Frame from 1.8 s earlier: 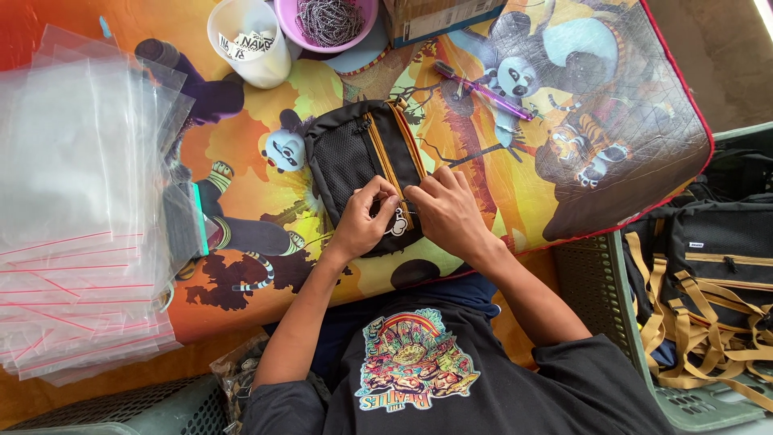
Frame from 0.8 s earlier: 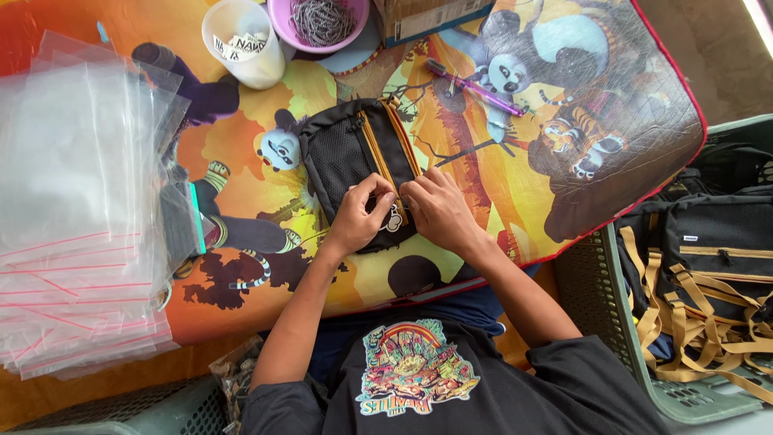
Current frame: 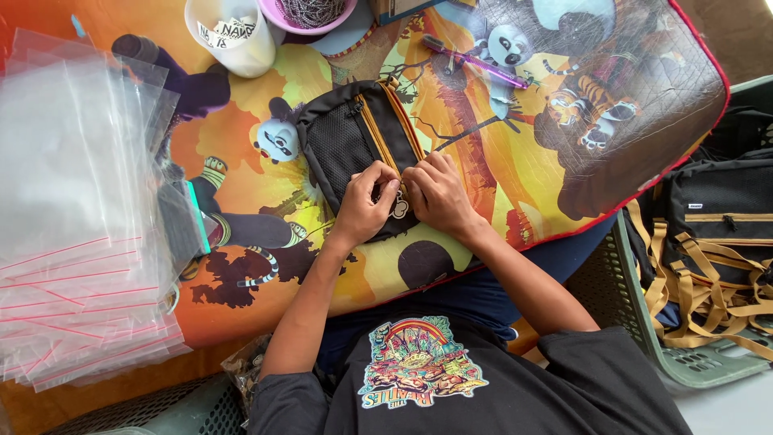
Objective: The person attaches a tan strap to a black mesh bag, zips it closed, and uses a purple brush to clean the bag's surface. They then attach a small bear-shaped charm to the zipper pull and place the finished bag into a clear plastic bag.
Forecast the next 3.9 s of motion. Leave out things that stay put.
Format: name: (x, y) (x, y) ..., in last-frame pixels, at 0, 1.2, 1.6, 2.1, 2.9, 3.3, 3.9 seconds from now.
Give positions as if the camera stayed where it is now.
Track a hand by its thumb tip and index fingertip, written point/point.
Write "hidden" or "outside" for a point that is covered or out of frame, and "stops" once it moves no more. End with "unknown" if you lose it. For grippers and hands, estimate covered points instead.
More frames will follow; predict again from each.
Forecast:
black pouch with tan zippers: (362, 155) (364, 157) (365, 157) (363, 157) (361, 160) (367, 164) (368, 174)
bear-shaped charm tag: (397, 207) (400, 203) (399, 202) (399, 204) (387, 202) (360, 196) (337, 186)
left hand: (398, 182)/(398, 184) (401, 180)/(402, 182) (401, 180)/(402, 182) (401, 180)/(403, 182) (399, 189)/(400, 179) (383, 218)/(381, 165) (339, 213)/(303, 207)
right hand: (408, 178)/(404, 179) (413, 175)/(409, 176) (413, 175)/(410, 175) (413, 178)/(410, 179) (399, 202)/(401, 177) (394, 227)/(399, 186) (406, 131)/(412, 93)

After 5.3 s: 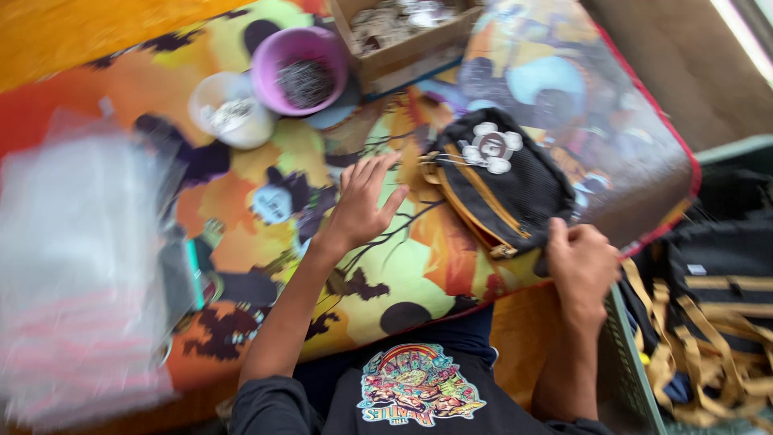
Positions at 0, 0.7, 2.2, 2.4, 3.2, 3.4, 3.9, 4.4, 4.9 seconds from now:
purple toothbrush: (449, 144) (449, 144) (449, 144) (449, 144) (367, 154) (349, 208) (349, 296) (341, 280) (340, 268)
clear plastic zip bag: hidden (61, 296) (318, 212) (335, 204) (349, 219) (344, 216) stops
left hand: (406, 190)/(401, 156) (103, 345)/(84, 335) (298, 283)/(301, 275) (321, 274)/(323, 269) (315, 266)/(313, 239) (291, 252)/(300, 230) (286, 253)/(297, 227) (288, 254)/(298, 227) (301, 267)/(296, 227)
right hand: (556, 221)/(564, 241) (180, 310)/(185, 294) (393, 262)/(401, 264) (414, 256)/(415, 244) (382, 156)/(377, 149) (366, 209)/(364, 203) (363, 300)/(357, 298) (356, 279)/(349, 275) (356, 268)/(353, 265)

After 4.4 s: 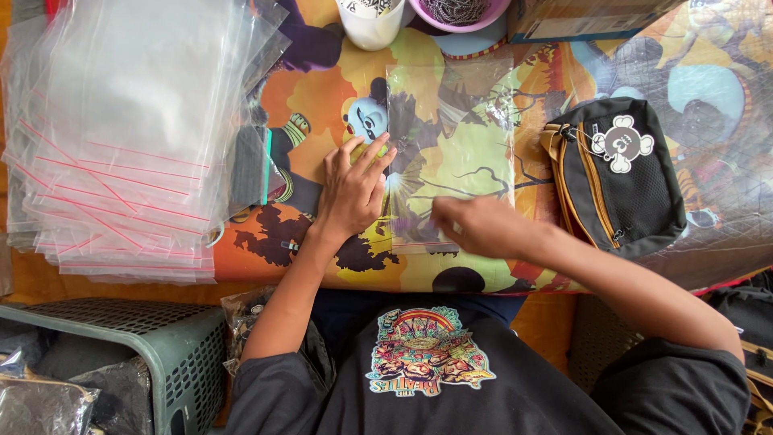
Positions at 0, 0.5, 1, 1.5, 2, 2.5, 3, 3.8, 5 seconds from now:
purple toothbrush: (435, 222) (440, 210) (437, 88) (429, 70) (443, 123) (445, 157) (459, 159) (476, 201) (512, 261)
left hand: (379, 176)/(397, 152) (391, 194)/(399, 151) (409, 225)/(400, 146) stops
right hand: (445, 226)/(439, 220) (451, 215)/(449, 211) (451, 94)/(450, 89) (447, 71)/(437, 77) (456, 148)/(447, 136) (468, 179)/(450, 157) (478, 187)/(470, 171) (487, 226)/(481, 211) (517, 285)/(514, 276)

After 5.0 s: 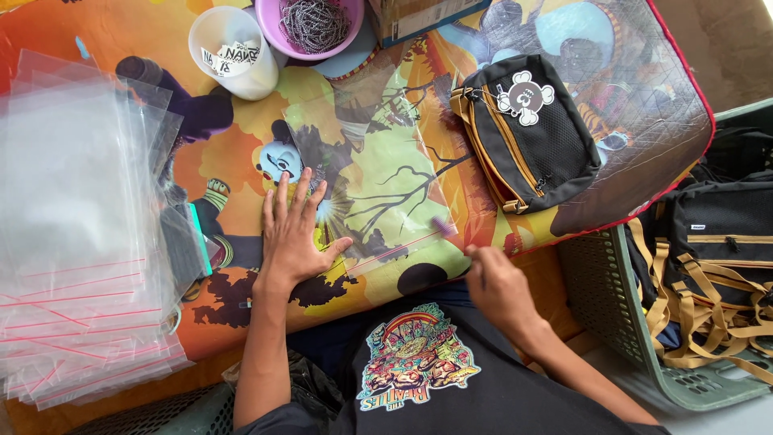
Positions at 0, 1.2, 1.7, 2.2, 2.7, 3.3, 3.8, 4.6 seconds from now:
purple toothbrush: (459, 244) (376, 262) (367, 228) (345, 192) (323, 116) (434, 164) (437, 163) (359, 178)
clear plastic zip bag: (372, 172) (366, 173) (365, 174) (357, 173) (367, 181) (395, 192) (368, 180) (356, 179)
left hand: (354, 244)/(326, 184) (325, 221)/(325, 185) (325, 223)/(325, 185) (355, 256)/(307, 183) (338, 247)/(350, 210) (323, 213)/(333, 228) (280, 173)/(297, 176) (308, 204)/(312, 174)
right hand: (472, 264)/(467, 257) (402, 273)/(389, 265) (394, 236)/(379, 236) (366, 195)/(353, 189) (344, 118)/(338, 113) (433, 173)/(425, 178) (421, 187)/(429, 191) (385, 182)/(368, 176)

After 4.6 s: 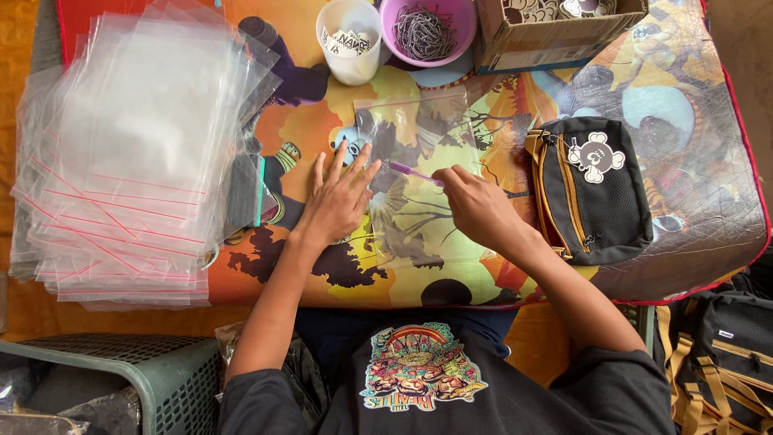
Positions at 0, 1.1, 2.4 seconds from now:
purple toothbrush: (426, 178) (411, 244) (433, 107)
left hand: (371, 187)/(381, 163) (369, 191)/(379, 160) (390, 240)/(383, 179)
right hand: (449, 188)/(435, 178) (425, 244)/(412, 249) (453, 116)/(447, 117)

